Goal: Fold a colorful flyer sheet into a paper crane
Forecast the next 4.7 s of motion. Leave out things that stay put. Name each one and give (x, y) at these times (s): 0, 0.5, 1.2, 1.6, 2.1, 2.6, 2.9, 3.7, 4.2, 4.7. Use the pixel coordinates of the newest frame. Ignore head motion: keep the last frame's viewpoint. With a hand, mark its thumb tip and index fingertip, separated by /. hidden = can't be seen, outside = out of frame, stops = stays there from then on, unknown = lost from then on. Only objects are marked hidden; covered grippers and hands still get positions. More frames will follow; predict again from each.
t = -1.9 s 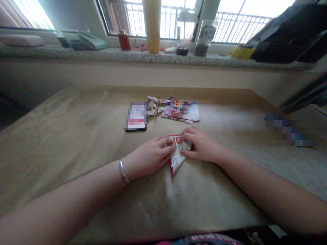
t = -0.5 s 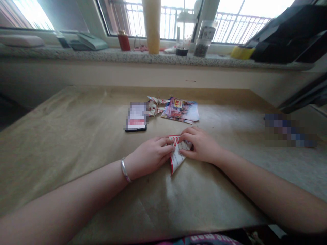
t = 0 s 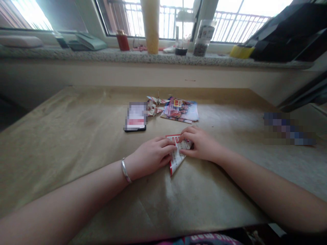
right hand: (181, 151)/(180, 143) (182, 151)/(182, 144) (182, 151)/(179, 142) (182, 152)/(179, 141) (183, 152)/(180, 141) (185, 151)/(183, 139) (186, 150)/(184, 138) (190, 144)/(191, 137) (191, 142)/(192, 137) (193, 140)/(195, 136)

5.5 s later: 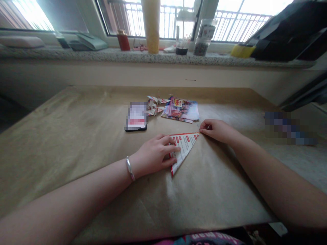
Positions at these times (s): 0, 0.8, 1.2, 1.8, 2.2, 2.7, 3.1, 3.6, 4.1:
red and white folded flyer: (181, 148) (181, 147) (178, 134) (177, 135) (177, 135) (175, 135) (175, 134) (174, 135) (171, 135)
left hand: (176, 160)/(180, 152) (175, 158)/(181, 149) (172, 147)/(178, 144) (175, 150)/(181, 144) (168, 144)/(176, 144) (167, 145)/(176, 144) (165, 146)/(174, 145) (163, 146)/(171, 145) (156, 144)/(164, 145)
right hand: (201, 131)/(201, 133) (192, 146)/(190, 146) (185, 142)/(184, 144) (183, 142)/(183, 144) (183, 143)/(179, 144) (183, 143)/(178, 144) (182, 144)/(179, 145) stops

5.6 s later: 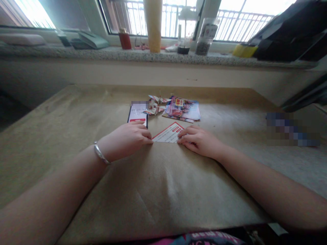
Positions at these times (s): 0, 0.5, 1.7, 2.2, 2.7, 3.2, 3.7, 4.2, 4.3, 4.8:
red and white folded flyer: (174, 135) (174, 135) (174, 134) (174, 134) (175, 134) (175, 134) (175, 139) (178, 144) (178, 144) (173, 146)
left hand: (146, 142)/(152, 146) (143, 141)/(150, 146) (149, 142)/(154, 145) (145, 141)/(152, 146) (145, 142)/(151, 146) (154, 142)/(163, 135) (160, 147)/(169, 143) (160, 146)/(169, 142) (160, 146)/(168, 142) (154, 149)/(171, 134)
right hand: (183, 143)/(179, 145) (184, 143)/(180, 145) (191, 141)/(186, 145) (201, 139)/(196, 144) (208, 138)/(203, 143) (197, 140)/(194, 134) (193, 135)/(185, 134) (188, 136)/(186, 136) (187, 137)/(186, 136) (182, 156)/(175, 137)

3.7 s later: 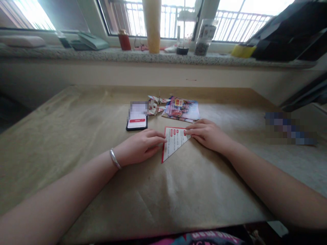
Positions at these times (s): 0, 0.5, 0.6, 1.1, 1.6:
red and white folded flyer: (174, 139) (177, 144) (177, 144) (173, 146) (172, 145)
left hand: (159, 147)/(168, 143) (159, 147)/(168, 142) (159, 147)/(168, 142) (154, 149)/(170, 135) (158, 149)/(169, 141)
right hand: (191, 135)/(184, 134) (187, 136)/(184, 136) (186, 137)/(185, 136) (181, 156)/(174, 137) (181, 160)/(175, 143)

